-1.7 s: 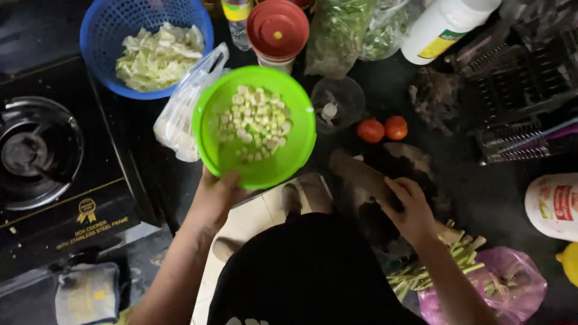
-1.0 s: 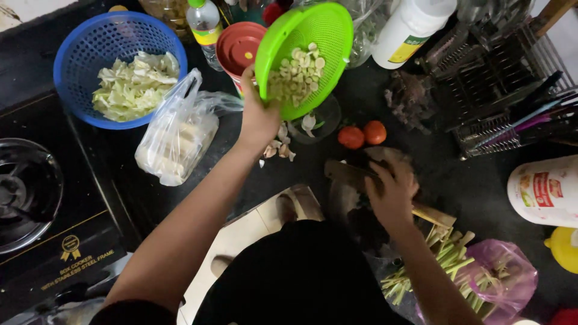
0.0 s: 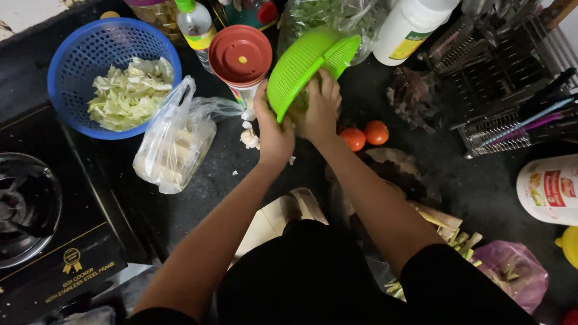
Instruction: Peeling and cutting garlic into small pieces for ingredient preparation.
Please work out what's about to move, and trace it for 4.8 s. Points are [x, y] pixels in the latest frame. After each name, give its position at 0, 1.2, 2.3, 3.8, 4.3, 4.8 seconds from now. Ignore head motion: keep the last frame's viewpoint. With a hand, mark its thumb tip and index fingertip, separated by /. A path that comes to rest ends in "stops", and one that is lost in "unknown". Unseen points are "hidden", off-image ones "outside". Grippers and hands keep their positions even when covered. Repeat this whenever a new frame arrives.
green plastic colander: [309, 69] [235, 130] [211, 204] stops
clear food chopper bowl: [313, 136] [313, 136] [313, 136] [313, 136] [313, 136] [292, 149]
chopped lemongrass pieces: [298, 108] [311, 108] [311, 108] [311, 108] [311, 108] [318, 132]
bunch of garlic cloves and skins: [252, 137] hidden [255, 139] [200, 196] [207, 187] [203, 214]
left hand: [285, 118]/[264, 82] [228, 176]/[232, 164] [238, 144]/[239, 116] [198, 213]/[195, 220] [238, 197]/[225, 181] [223, 222]/[222, 212]
right hand: [285, 105]/[309, 70] [333, 134]/[335, 129] [257, 160]/[269, 125] [235, 197]/[223, 194] [368, 168]/[366, 157] [330, 135]/[332, 142]

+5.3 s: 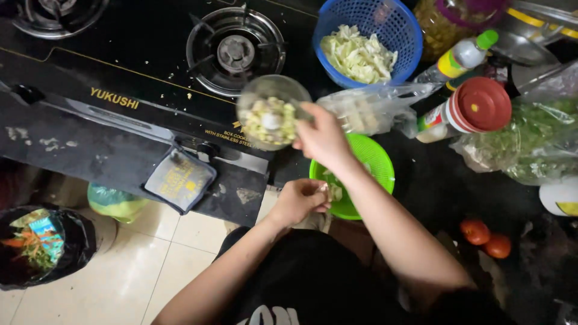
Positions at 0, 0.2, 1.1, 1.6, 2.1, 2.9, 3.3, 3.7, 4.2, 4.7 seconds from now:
large kitchen knife with wooden handle: [474, 279] [474, 279] [473, 290] [397, 186] [379, 185] [384, 180] [380, 173] [414, 178] [413, 178] [413, 184]
clear food chopper bowl: [273, 112] [261, 103] [293, 107] stops
chopped lemongrass pieces: [269, 121] [264, 113] [293, 115] stops
garlic clove: [323, 188] [322, 178] [353, 170] [362, 170] hidden hidden [357, 175] [370, 162] [362, 161] [360, 163]
left hand: [325, 193]/[327, 187] [323, 182]/[326, 181] [351, 171]/[354, 172] [359, 173]/[361, 170] [350, 167]/[352, 162] [359, 173]/[359, 169] [362, 173]/[364, 169] [361, 163]/[359, 146] [369, 169]/[367, 154] [357, 169]/[364, 158]
right hand: [299, 122]/[300, 105] [296, 107]/[293, 101] [459, 310]/[497, 301] [384, 192]/[391, 174] [355, 193]/[368, 159] [364, 189]/[373, 160] [365, 187]/[369, 163] [412, 167]/[392, 198] [412, 163]/[378, 176] [415, 167]/[392, 188]

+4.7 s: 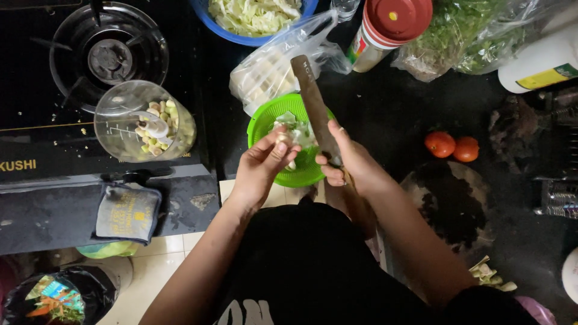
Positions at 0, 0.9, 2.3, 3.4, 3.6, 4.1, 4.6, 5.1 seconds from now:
large kitchen knife with wooden handle: [329, 144] [307, 146] [301, 152] [303, 150] [302, 151] [303, 151] [300, 153] [304, 149]
right hand: [336, 122]/[325, 151] [313, 137]/[307, 154] [307, 142]/[304, 170] [307, 143]/[295, 153] [306, 145]/[292, 147] [306, 145]/[290, 142] [302, 148]/[286, 148] [307, 141]/[309, 168]

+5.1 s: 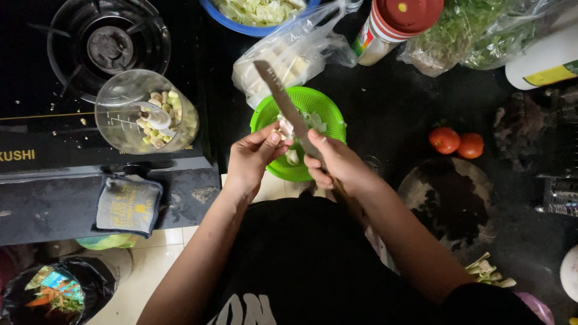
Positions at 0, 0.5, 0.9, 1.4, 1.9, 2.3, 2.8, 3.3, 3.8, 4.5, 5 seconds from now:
large kitchen knife with wooden handle: [308, 144] [312, 142] [333, 137] [343, 139] [335, 144] [329, 136] [317, 143] [331, 136] [306, 141] [307, 140] [311, 137]
garlic clove: [280, 135] [277, 133] [274, 131] [230, 115] [170, 93] stops
garlic clove: hidden hidden hidden hidden [300, 124] [295, 125] [293, 131] [291, 125] [292, 126] [289, 129] [289, 133]
left hand: [276, 136]/[281, 126] [276, 135]/[282, 123] [274, 136]/[275, 123] [176, 101]/[164, 88] [298, 133]/[307, 123] [298, 136]/[295, 124] [296, 142]/[293, 130] [291, 134]/[293, 122] [287, 133]/[296, 125] [294, 136]/[290, 122] [292, 138]/[289, 130]
right hand: [312, 135]/[313, 162] [316, 129]/[313, 153] [337, 123]/[336, 154] [347, 120]/[346, 156] [349, 120]/[317, 142] [342, 126]/[333, 164] [326, 131]/[328, 167] [333, 121]/[330, 140] [311, 144]/[299, 121] [313, 140]/[295, 128] [309, 132]/[297, 126]

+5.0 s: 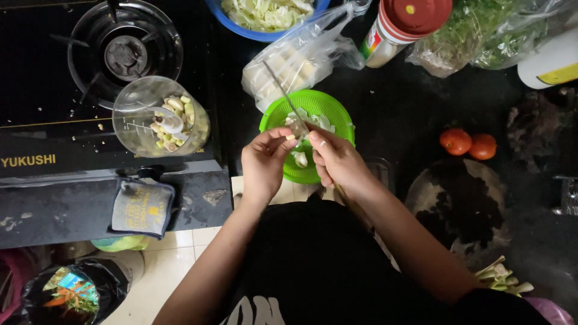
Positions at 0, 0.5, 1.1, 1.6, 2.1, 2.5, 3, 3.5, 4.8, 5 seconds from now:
large kitchen knife with wooden handle: [313, 140] [334, 142] [318, 144] [326, 142] [344, 140] [310, 149] [315, 153] [304, 151] [342, 146] [344, 143]
left hand: [295, 142]/[292, 134] [290, 142]/[285, 134] [298, 145]/[295, 133] [289, 143]/[298, 133] [290, 145]/[289, 128] [299, 148]/[287, 123] [293, 144]/[278, 117] [293, 143]/[265, 112] [172, 104]/[154, 78] [191, 108]/[186, 90]
right hand: [312, 135]/[299, 129] [339, 123]/[335, 144] [321, 135]/[317, 151] [330, 131]/[327, 150] [350, 127]/[341, 143] [315, 154]/[303, 134] [320, 144]/[308, 150] [306, 155]/[296, 133] [340, 132]/[334, 149] [344, 131]/[336, 142]

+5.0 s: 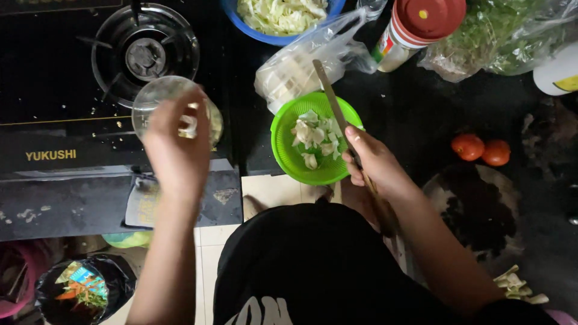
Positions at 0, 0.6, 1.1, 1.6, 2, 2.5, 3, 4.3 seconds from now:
large kitchen knife with wooden handle: [351, 144] [363, 147] [336, 146] [324, 153] [330, 151] [341, 144] [322, 152] [346, 144]
garlic clove: [310, 161] [313, 146] [316, 135] [313, 130] [311, 136] [316, 145] [309, 144] [305, 129]
left hand: [202, 107]/[197, 89] [311, 153]/[307, 151] [307, 137]/[315, 131] [302, 127]/[313, 136] [311, 127]/[316, 142] [304, 138]/[316, 139] [306, 141]/[315, 144] [309, 137]/[311, 123]
right hand: [352, 132]/[343, 144] [363, 131]/[345, 137] [340, 151]/[332, 136] [321, 162]/[324, 126] [324, 158]/[323, 130] [346, 144]/[338, 142] [316, 161]/[319, 131] [352, 129]/[349, 166]

